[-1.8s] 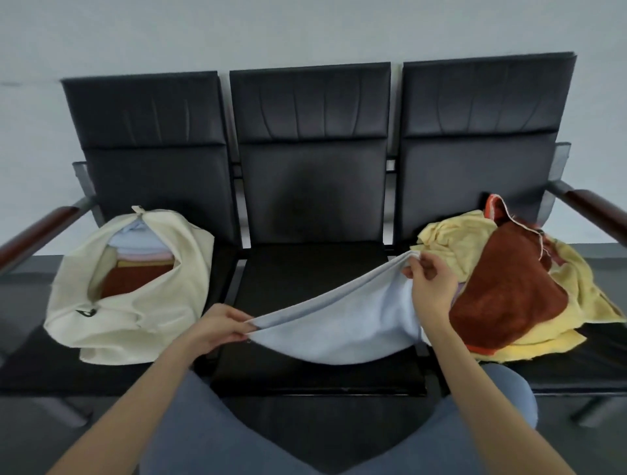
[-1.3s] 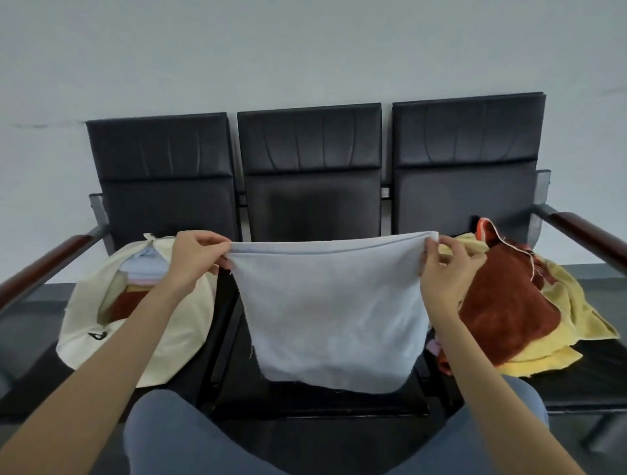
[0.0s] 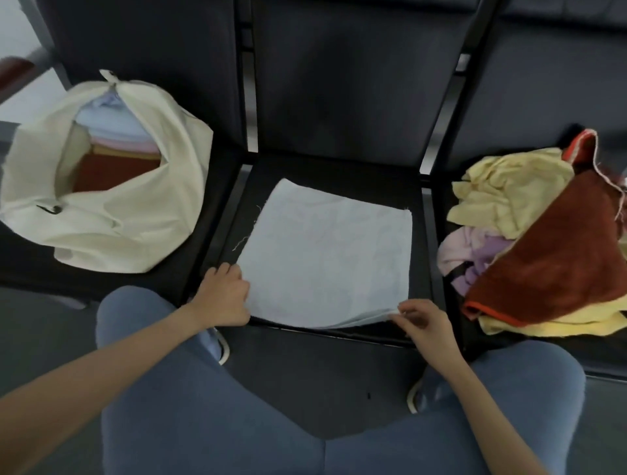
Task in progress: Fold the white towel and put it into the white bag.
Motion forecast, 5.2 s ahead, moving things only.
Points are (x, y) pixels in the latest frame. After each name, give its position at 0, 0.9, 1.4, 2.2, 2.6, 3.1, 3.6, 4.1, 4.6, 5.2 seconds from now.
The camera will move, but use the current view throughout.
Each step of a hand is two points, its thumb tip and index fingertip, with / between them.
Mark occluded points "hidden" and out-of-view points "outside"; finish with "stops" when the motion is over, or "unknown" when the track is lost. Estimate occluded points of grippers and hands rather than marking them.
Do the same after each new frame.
white (pale blue) towel: (328, 257) (317, 246) (348, 250) (310, 257) (306, 255) (322, 260) (327, 267) (326, 258) (327, 259) (327, 281)
left hand: (242, 310)/(242, 299) (384, 310)/(376, 316) (401, 317)/(395, 321) (283, 304)/(275, 312) (274, 298)/(259, 300) (282, 300)/(264, 308) (283, 288)/(290, 290) (294, 259)/(289, 254) (280, 311)/(294, 291) (295, 264)/(297, 255)
right hand: (394, 319)/(398, 313) (398, 216)/(414, 221) (436, 198)/(443, 204) (315, 185)/(319, 188) (335, 235)/(336, 232) (343, 316)/(353, 324) (365, 307)/(360, 303) (353, 274)/(360, 267) (363, 307)/(354, 276) (370, 266)/(369, 275)

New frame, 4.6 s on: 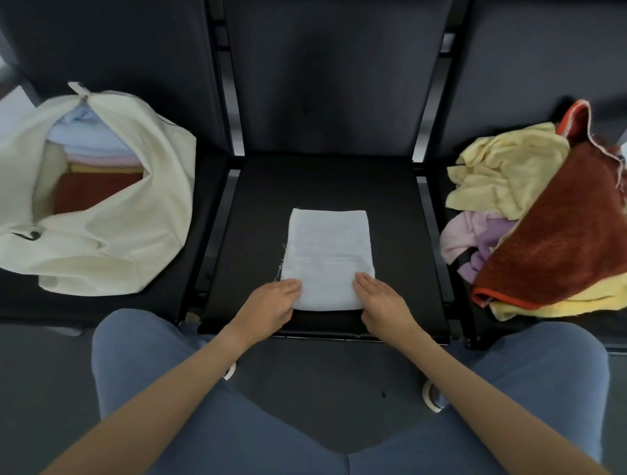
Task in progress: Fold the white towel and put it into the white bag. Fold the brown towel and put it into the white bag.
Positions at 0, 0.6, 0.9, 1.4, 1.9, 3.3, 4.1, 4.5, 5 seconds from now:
white (pale blue) towel: (328, 260) (332, 284) (332, 281) (335, 279) (276, 255) (96, 179) stops
brown towel with orange trim: (563, 235) (563, 235) (563, 235) (563, 235) (563, 235) (563, 235) (563, 235) (579, 227) (613, 214)
left hand: (284, 318)/(296, 295) (295, 267)/(297, 258) (301, 261)/(283, 240) (303, 263)/(285, 257) (241, 244)/(227, 247) (69, 154)/(50, 131) (426, 185)/(421, 160) (499, 291)/(490, 270) (519, 237)/(527, 240)
right hand: (370, 305)/(357, 273) (374, 262)/(374, 271) (365, 264)/(370, 260) (368, 272)/(379, 269) (301, 237)/(310, 240) (132, 148)/(140, 133) (533, 247)/(548, 227) (559, 279)/(553, 260) (547, 274)/(550, 251)

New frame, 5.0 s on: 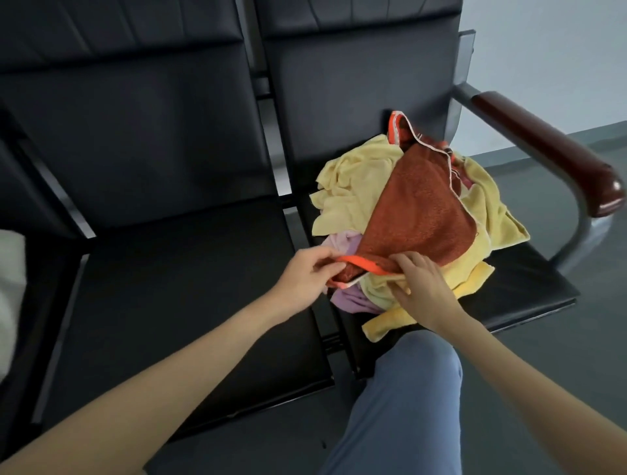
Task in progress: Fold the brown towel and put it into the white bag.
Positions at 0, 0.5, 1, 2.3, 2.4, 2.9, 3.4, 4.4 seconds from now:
brown towel with orange trim: (416, 215) (315, 258) (231, 333) (193, 367) (173, 381) (149, 403) (153, 394) (132, 412)
left hand: (340, 264)/(348, 264) (137, 262)/(151, 259) (95, 377)/(97, 373) (47, 333)/(49, 331) (52, 330)/(55, 331) (70, 349)/(75, 348) (79, 339)/(92, 335) (105, 353)/(122, 346)
right hand: (391, 285)/(389, 260) (314, 265)/(308, 269) (172, 324)/(161, 331) (253, 323)/(254, 301) (231, 366)/(226, 348) (222, 312)/(230, 294) (210, 317)/(207, 309) (140, 338)/(130, 337)

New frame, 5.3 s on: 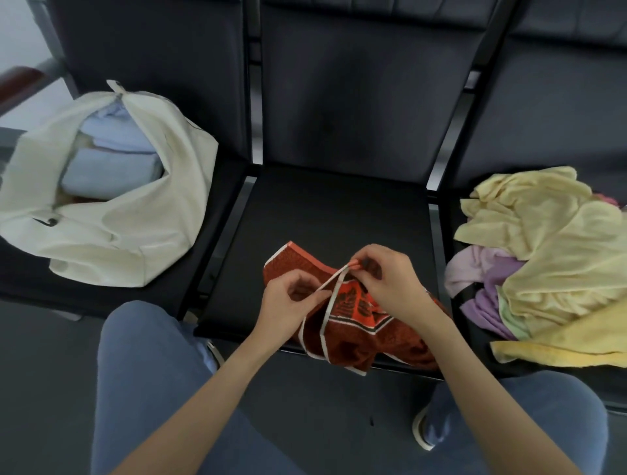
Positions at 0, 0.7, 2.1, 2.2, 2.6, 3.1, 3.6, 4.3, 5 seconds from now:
brown towel with orange trim: (353, 323) (357, 309) (379, 246) (375, 246) (336, 245) (358, 126) (346, 260) (335, 265) (342, 257)
left hand: (330, 294)/(322, 288) (341, 360)/(338, 367) (235, 164)/(244, 167) (225, 143)/(239, 144) (219, 93)/(235, 103) outside/(254, 8) (251, 290)/(262, 297) (277, 208)/(279, 207) (308, 169)/(310, 173)
right hand: (352, 269)/(349, 267) (388, 246)/(384, 241) (546, 181)/(535, 185) (533, 186)/(518, 197) (501, 184)/(495, 186) (500, 101)/(501, 101) (417, 321)/(414, 321) (345, 291)/(340, 276) (308, 274)/(304, 266)

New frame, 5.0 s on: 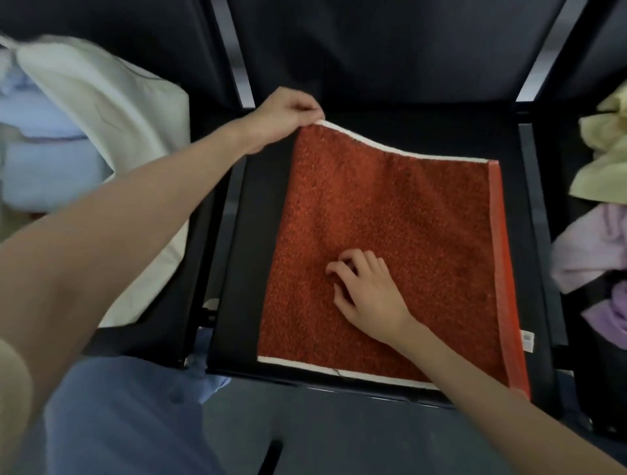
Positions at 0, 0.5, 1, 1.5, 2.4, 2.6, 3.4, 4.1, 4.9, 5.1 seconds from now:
brown towel with orange trim: (387, 255) (393, 269) (381, 259) (418, 271) (347, 279) (347, 280) (370, 341) (367, 323) (369, 332) (375, 408)
left hand: (319, 117)/(323, 123) (364, 222)/(370, 209) (528, 409)/(508, 375) (514, 416)/(510, 398) (299, 344)/(289, 342) (294, 331)/(278, 324) (315, 400)/(301, 369) (316, 310)/(325, 301) (325, 363)/(339, 342) (321, 386)/(337, 378)
right hand: (339, 284)/(331, 270) (468, 206)/(471, 192) (470, 177)/(487, 187) (533, 147)/(557, 155) (327, 150)/(339, 160) (365, 214)/(368, 208) (428, 396)/(435, 363) (428, 331)/(412, 317) (419, 369)/(410, 332) (438, 385)/(430, 372)

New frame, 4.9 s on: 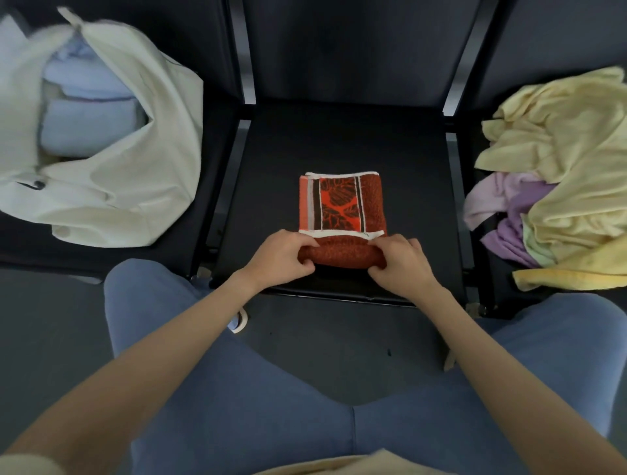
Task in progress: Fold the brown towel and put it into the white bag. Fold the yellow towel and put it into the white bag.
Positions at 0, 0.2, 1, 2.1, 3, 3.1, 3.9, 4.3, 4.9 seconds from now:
brown towel with orange trim: (341, 221) (344, 251) (341, 244) outside (70, 110) (65, 105) (153, 99) hidden hidden
pale yellow towel: (593, 201) (593, 201) (593, 201) (593, 201) (593, 201) (593, 201) (593, 201) (593, 201) outside
left hand: (309, 258)/(319, 247) (307, 263)/(319, 250) (319, 239)/(290, 236) outside (67, 117)/(70, 120) (67, 116)/(63, 111) (410, 144)/(413, 120) (529, 201)/(522, 210) outside
right hand: (373, 265)/(368, 244) (384, 263)/(380, 254) (367, 235)/(386, 233) (82, 84)/(99, 64) (129, 126)/(128, 129) (122, 123)/(121, 123) (521, 206)/(522, 181) (604, 243)/(613, 222) (574, 224)/(616, 210)

